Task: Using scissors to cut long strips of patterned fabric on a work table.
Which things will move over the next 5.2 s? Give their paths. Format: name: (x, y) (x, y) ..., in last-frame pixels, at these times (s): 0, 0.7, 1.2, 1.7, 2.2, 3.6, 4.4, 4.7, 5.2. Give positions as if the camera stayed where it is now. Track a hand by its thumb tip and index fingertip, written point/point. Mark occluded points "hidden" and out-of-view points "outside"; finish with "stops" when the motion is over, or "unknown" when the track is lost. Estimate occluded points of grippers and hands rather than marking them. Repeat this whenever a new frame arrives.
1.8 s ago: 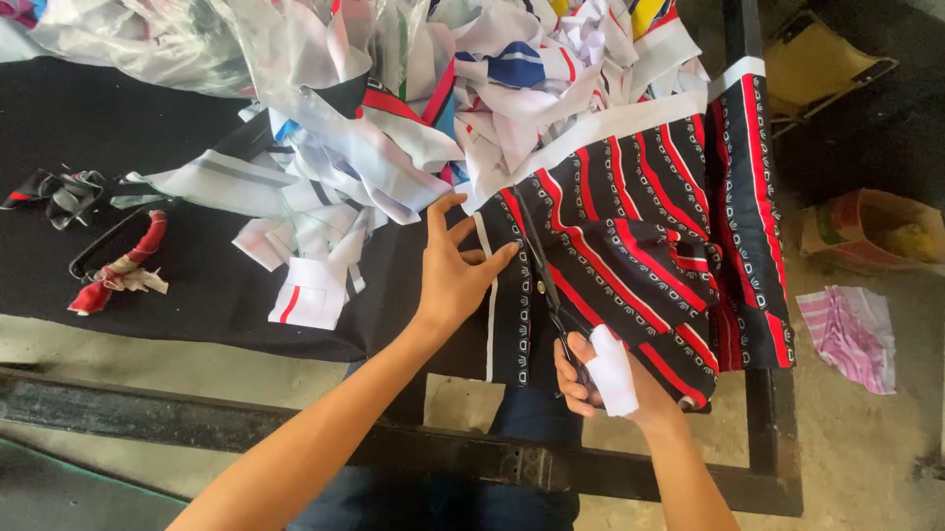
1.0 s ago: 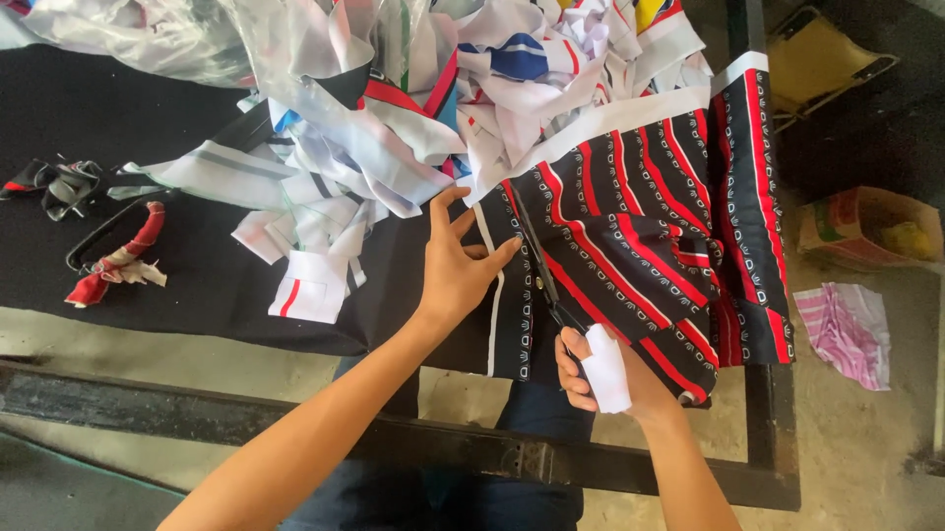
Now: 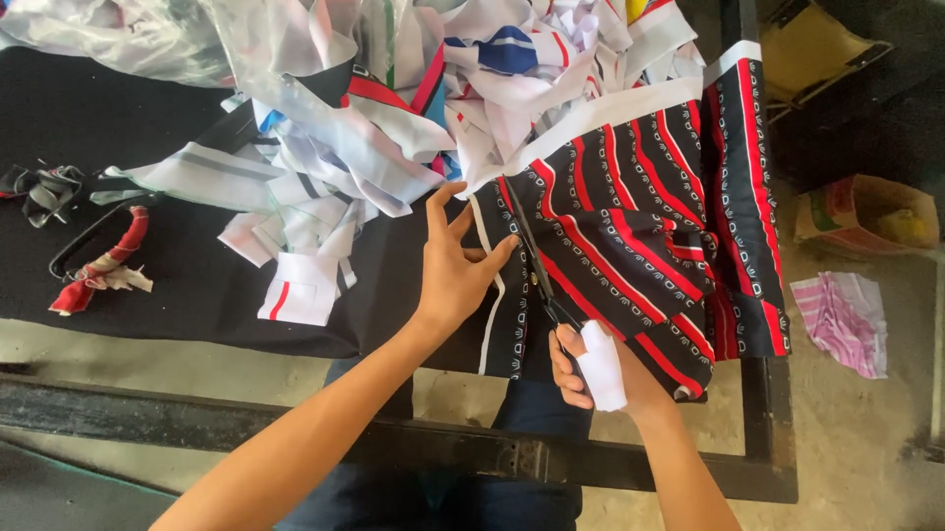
left hand: (510, 241)/(462, 188) (495, 215)/(465, 205) (496, 210)/(457, 183) (510, 221)/(467, 179) (502, 219)/(457, 174) (498, 226)/(453, 174) (489, 206)/(452, 177) (498, 209)/(462, 177) (501, 217)/(466, 175)
right hand: (588, 326)/(581, 355) (603, 333)/(596, 358) (613, 341)/(585, 364) (596, 333)/(575, 366) (604, 328)/(584, 359) (589, 327)/(593, 359) (580, 346)/(579, 375) (580, 339)/(575, 371) (573, 337)/(574, 367)

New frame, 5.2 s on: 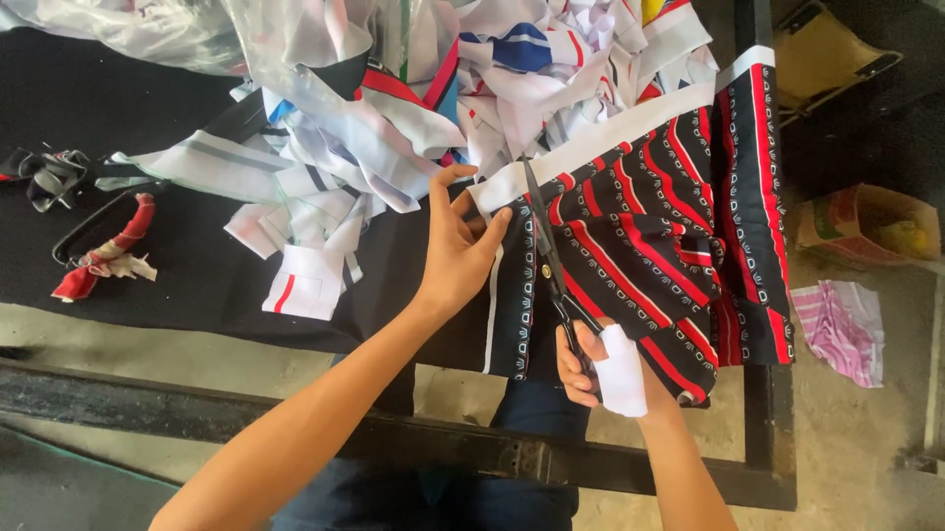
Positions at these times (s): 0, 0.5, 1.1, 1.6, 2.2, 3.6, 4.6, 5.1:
black tailor scissors: (548, 270) (542, 274) (547, 273) (544, 274) (540, 273) (536, 257) (542, 252) (610, 226)
black fabric strip with white edge: (511, 283) (504, 283) (498, 283) (497, 285) (504, 284) (491, 272) (500, 275) (431, 222)
left hand: (510, 215)/(477, 172) (495, 213)/(459, 165) (501, 197)/(495, 196) (508, 204)/(495, 192) (482, 195)/(485, 198) (479, 192)/(481, 196) (496, 207)/(499, 210) (373, 90)/(352, 62)
right hand: (578, 338)/(578, 368) (580, 329)/(591, 362) (580, 332)/(587, 362) (574, 338)/(579, 371) (570, 354)/(583, 368) (573, 317)/(585, 348) (565, 320)/(586, 347) (613, 303)/(599, 327)

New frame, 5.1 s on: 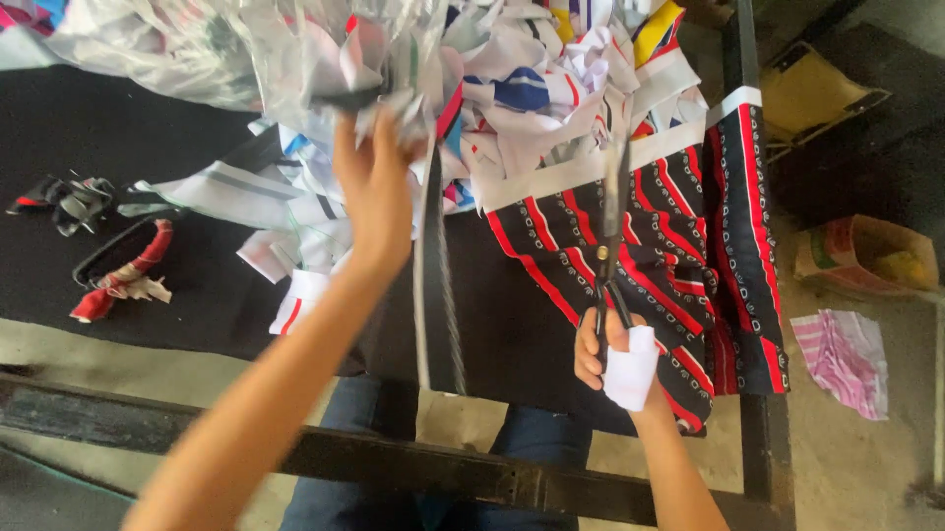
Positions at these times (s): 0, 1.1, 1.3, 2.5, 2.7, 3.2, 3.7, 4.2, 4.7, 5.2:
black tailor scissors: (605, 254) (605, 254) (602, 255) (574, 240) (691, 194) (621, 267) (677, 215) (648, 244) (655, 244) (708, 237)
black and red striped fabric: (638, 251) (638, 251) (638, 251) (640, 253) (627, 249) (618, 246) (613, 255) (617, 254) (626, 261) (633, 265)
black fabric strip with white edge: (434, 251) (468, 129) (469, 127) (476, 120) stops
left hand: (383, 127)/(364, 101) (476, 232)/(473, 183) (480, 183)/(461, 135) (528, 232)/(520, 151) (519, 216)/(506, 132) (508, 167)/(484, 103) (533, 237)/(509, 207) (528, 153)/(521, 115) (534, 166)/(541, 137) (605, 193)/(617, 166)
right hand: (609, 328)/(596, 351) (613, 316)/(593, 341) (604, 318)/(590, 348) (569, 308)/(549, 335) (648, 260)/(628, 276) (567, 332)/(568, 341) (625, 266)/(604, 285) (603, 296)/(604, 311) (615, 288)/(611, 312) (656, 285)/(626, 262)

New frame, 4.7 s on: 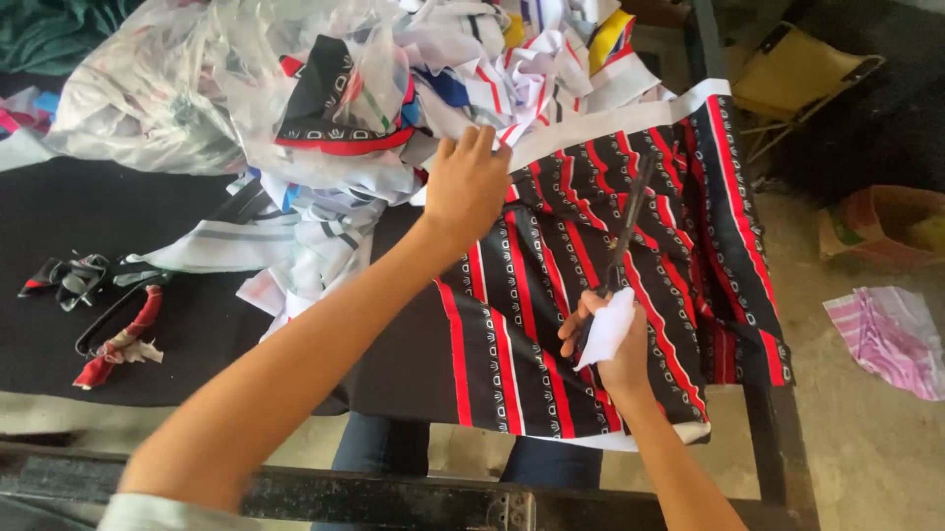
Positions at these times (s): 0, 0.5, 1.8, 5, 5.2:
black tailor scissors: (620, 246) (674, 233) hidden (500, 517) (498, 509)
black and red striped fabric: (602, 265) (607, 271) (559, 241) (578, 267) (576, 270)
left hand: (499, 184)/(501, 155) (554, 203)/(563, 176) (474, 46)/(485, 36) (471, 413)/(446, 385) (467, 414)/(442, 382)
right hand: (587, 295)/(586, 320) (629, 288)/(597, 268) (624, 42)/(616, 42) outside outside

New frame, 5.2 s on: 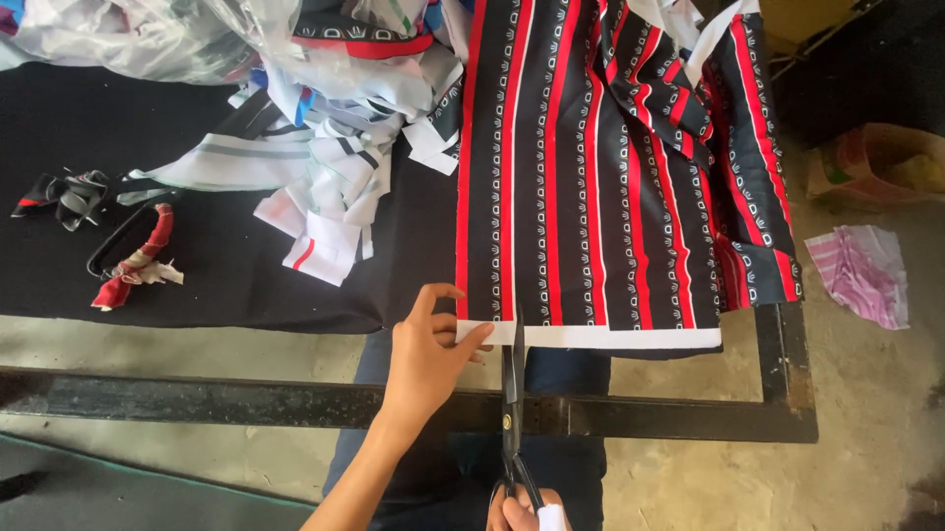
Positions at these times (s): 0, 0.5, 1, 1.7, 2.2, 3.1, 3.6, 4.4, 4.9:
black tailor scissors: (509, 420) (514, 415) (517, 414) (517, 404) (519, 409) (519, 403) (521, 400) (519, 388) (520, 386)
black and red striped fabric: (602, 180) (596, 182) (587, 181) (580, 186) (574, 188) stops
right hand: (504, 489)/(506, 520) (500, 486)/(510, 521) (500, 477)/(506, 521) (513, 473)/(518, 520) (514, 488)/(534, 523) (520, 474)/(516, 516) (520, 470)/(523, 515) (532, 463)/(528, 499) (521, 468)/(529, 499)

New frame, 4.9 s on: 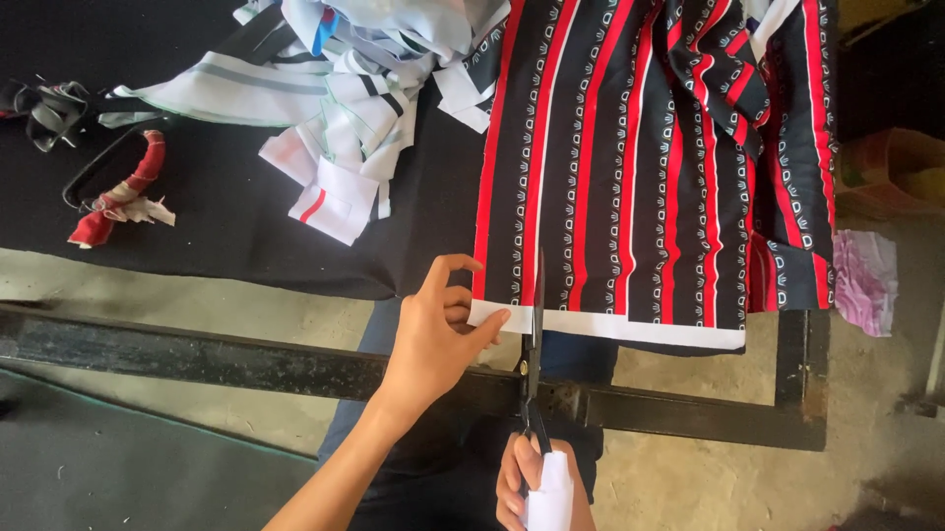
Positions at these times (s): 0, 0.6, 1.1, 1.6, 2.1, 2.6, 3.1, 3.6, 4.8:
black tailor scissors: (530, 367) (529, 359) (532, 355) (530, 359) (527, 350) (525, 352) (529, 350) (530, 342) (532, 327)
left hand: (504, 318)/(480, 273) (504, 319)/(479, 274) (507, 322)/(483, 275) (517, 291)/(474, 257) (503, 268)/(486, 264) (523, 265)/(496, 258) (520, 267)/(490, 267) (518, 271)/(493, 271) (518, 274)/(493, 275)
right hand: (524, 450)/(531, 482) (554, 442)/(532, 471) (533, 431)/(533, 467) (547, 437)/(535, 472) (524, 421)/(527, 463) (541, 439)/(531, 464) (547, 431)/(530, 460) (543, 415)/(531, 447) (528, 390)/(532, 433)

